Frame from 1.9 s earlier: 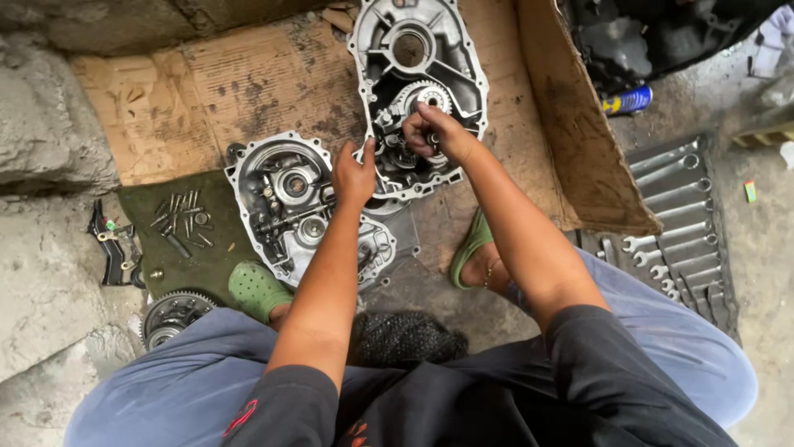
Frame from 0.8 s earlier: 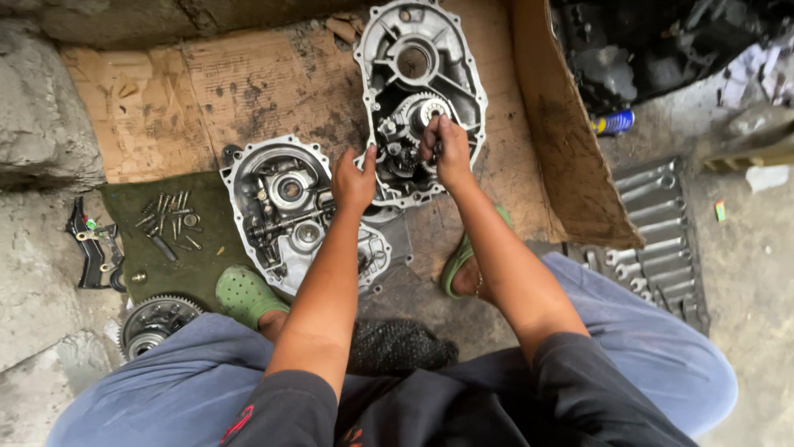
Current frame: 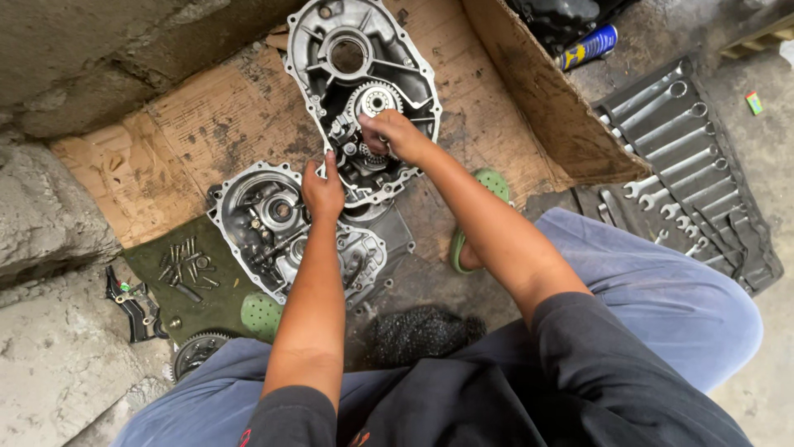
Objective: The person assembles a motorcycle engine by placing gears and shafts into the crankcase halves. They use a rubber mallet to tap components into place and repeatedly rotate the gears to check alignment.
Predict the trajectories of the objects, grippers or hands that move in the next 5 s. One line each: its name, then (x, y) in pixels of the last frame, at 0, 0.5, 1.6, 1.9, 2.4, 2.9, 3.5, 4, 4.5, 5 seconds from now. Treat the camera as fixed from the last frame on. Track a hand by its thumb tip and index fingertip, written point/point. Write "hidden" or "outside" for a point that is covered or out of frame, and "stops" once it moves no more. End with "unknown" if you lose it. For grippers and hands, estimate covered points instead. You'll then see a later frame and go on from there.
silver crankcase half with gear shafts: (365, 99) (358, 83) (372, 86) (367, 92) (356, 97) (362, 123) (349, 130) (346, 115) (352, 103) (352, 103)
left hand: (330, 149)/(320, 160) (337, 141)/(329, 154) (360, 140)/(349, 149) (354, 139)/(340, 149) (329, 156)/(317, 170) (158, 266)/(156, 258) outside outside outside outside
right hand: (360, 112)/(382, 144) (355, 113)/(372, 124) (381, 123)/(387, 136) (371, 134)/(375, 143) (359, 114)/(355, 130) (339, 129)/(341, 132) (332, 124)/(338, 159) (297, 114)/(329, 91) (311, 121)/(336, 96) (302, 128)/(329, 94)

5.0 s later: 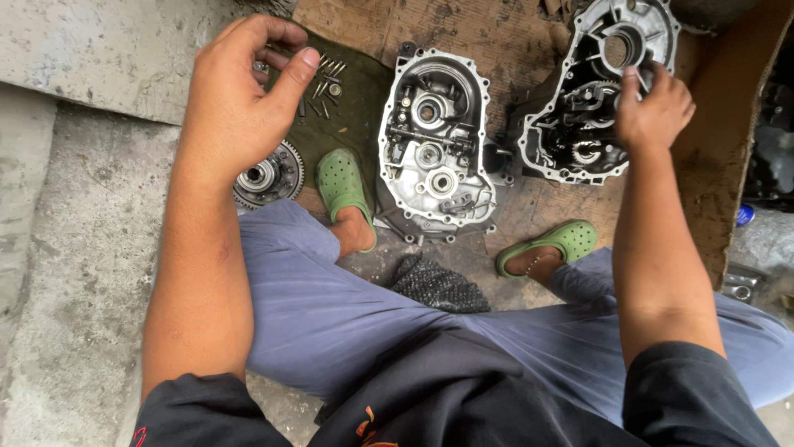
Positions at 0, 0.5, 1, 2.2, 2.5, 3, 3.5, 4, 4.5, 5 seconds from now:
large ring gear with differential hub: (264, 173) (264, 173) (264, 173) (264, 159) (259, 154) (282, 73) (388, 139) (424, 106) (454, 77) (465, 92)
left hand: (308, 59)/(298, 37) (299, 45)/(290, 28) (304, 50)/(289, 31) (280, 172)/(246, 134) (271, 161)/(233, 125) (286, 81)/(257, 9) (395, 99)/(390, 84) (490, 86)/(469, 60) (420, 30)/(418, 44) (420, 58)/(427, 71)
right hand: (635, 68)/(659, 65) (626, 71)/(648, 61) (627, 70)/(645, 67) (627, 102)/(657, 94) (623, 71)/(663, 53) (409, 48)/(373, 53) (430, 95)/(406, 95) (493, 68)/(456, 63) (512, 35)/(486, 45) (492, 33)/(483, 58)

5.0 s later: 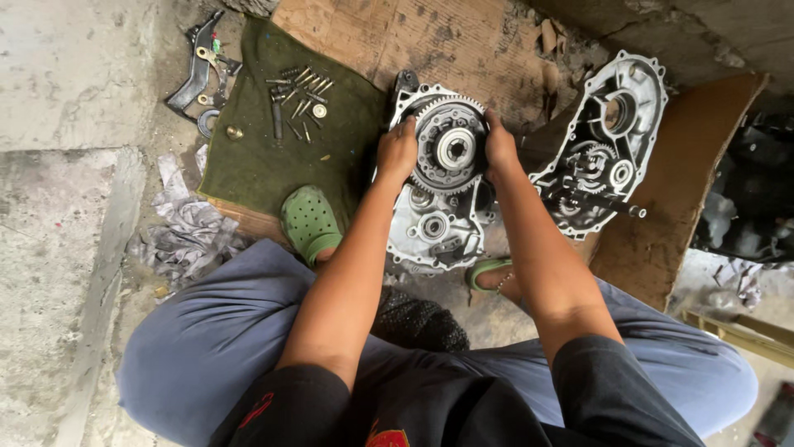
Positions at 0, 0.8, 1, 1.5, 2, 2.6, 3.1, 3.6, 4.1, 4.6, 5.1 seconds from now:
left hand: (410, 115)/(413, 123) (429, 141)/(398, 132) (421, 135)/(401, 136) (411, 135)/(402, 142) (427, 140)/(395, 133) (463, 161)/(395, 136) (461, 168)/(402, 132) (447, 160)/(454, 124) (469, 173)/(467, 126) (476, 169)/(471, 114) (480, 167)/(471, 116)
right hand: (489, 103)/(473, 118) (477, 108)/(491, 117) (478, 111)/(491, 119) (478, 107)/(486, 115) (475, 123)/(488, 122) (478, 121)/(486, 118) (481, 121)/(489, 115) (487, 119)/(503, 112) (517, 149)/(521, 146) (652, 133)/(630, 118) (613, 129)/(589, 114)

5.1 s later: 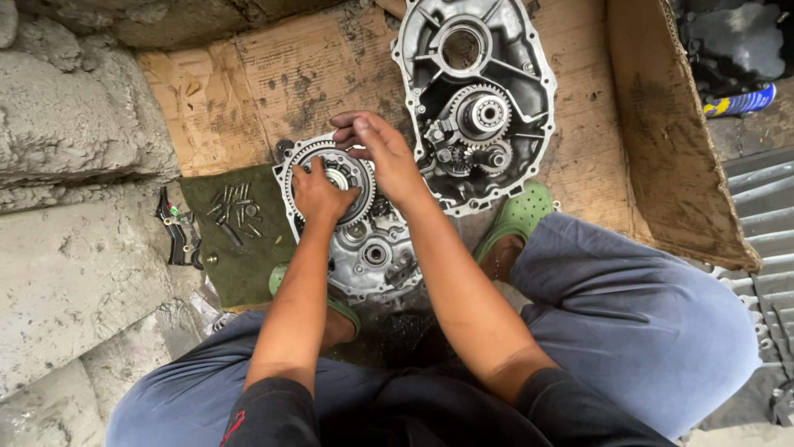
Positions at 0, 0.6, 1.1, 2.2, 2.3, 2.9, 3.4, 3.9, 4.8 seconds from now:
large ring gear with differential hub: (329, 183) (321, 181) (331, 177) (334, 183) (334, 182) (332, 181) (332, 183) (332, 187) (333, 255)
left hand: (358, 193)/(317, 160) (355, 173)/(318, 138) (356, 190)/(315, 157) (356, 191)/(312, 167) (356, 193)/(315, 167) (357, 190)/(312, 171) (358, 193)/(313, 173) (356, 187)/(302, 170) (302, 239)/(325, 236)
right hand: (361, 122)/(339, 123) (308, 145)/(292, 144) outside (525, 50)/(519, 49) (526, 55)/(519, 53) (437, 119)/(434, 110) (367, 203)/(367, 211) (363, 193)/(369, 196) (322, 294)/(329, 265)

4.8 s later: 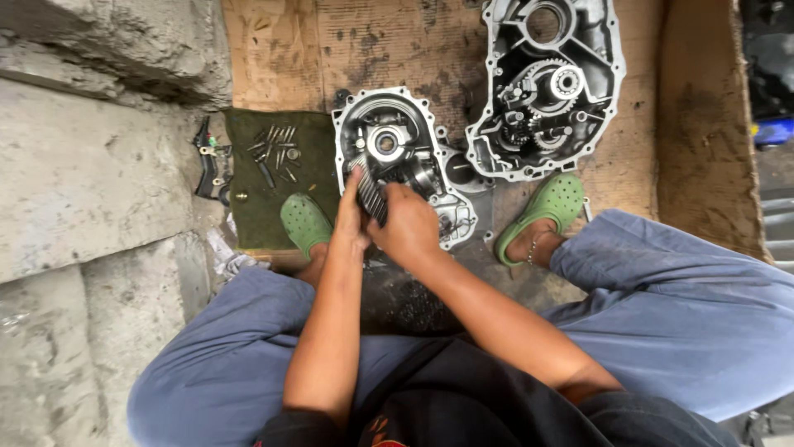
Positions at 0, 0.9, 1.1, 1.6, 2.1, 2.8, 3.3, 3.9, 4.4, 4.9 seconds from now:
large ring gear with differential hub: (387, 191) (388, 202) (388, 186) outside (595, 8) outside outside stops
left hand: (356, 173)/(375, 178) (375, 201)/(369, 185) (366, 178)/(380, 166) (466, 6)/(476, 4) (526, 70)/(509, 48) (527, 65)/(509, 48) (523, 69)/(505, 46) (522, 73)/(505, 52) (521, 74)/(504, 54) outside
right hand: (375, 222)/(388, 195) (392, 187)/(411, 171) (393, 171)/(409, 159) outside (624, 7)/outside outside (588, 12)/outside (603, 14)/outside (607, 5)/outside (606, 18)/outside

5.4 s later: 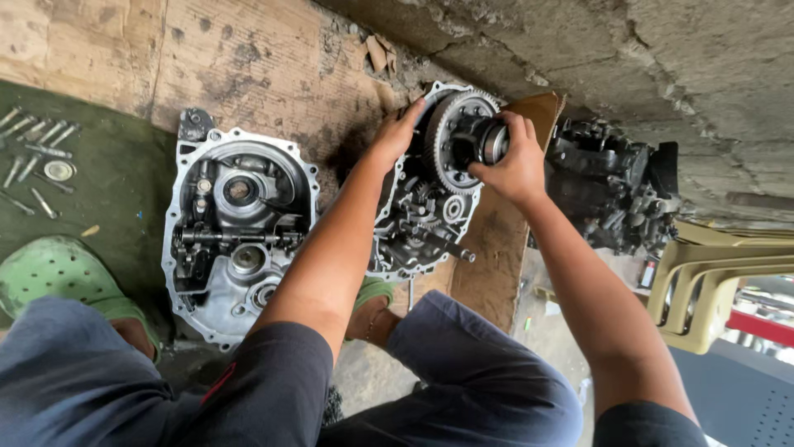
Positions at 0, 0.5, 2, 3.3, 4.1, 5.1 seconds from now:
silver crankcase half with gear shafts: (424, 189) (422, 191) (425, 189) (424, 191) (412, 199) (399, 228)
large ring gear with differential hub: (469, 140) (462, 137) (469, 140) (465, 139) (406, 145) (379, 218)
left hand: (421, 101)/(420, 105) (419, 100)/(419, 109) (419, 99)/(415, 105) (414, 101)/(413, 107) (354, 140)/(356, 139) (349, 250)/(339, 230)
right hand: (473, 165)/(501, 116) (464, 155)/(502, 114) (471, 158)/(505, 117) (465, 155)/(501, 113) (415, 169)/(429, 113) (393, 247)/(385, 190)

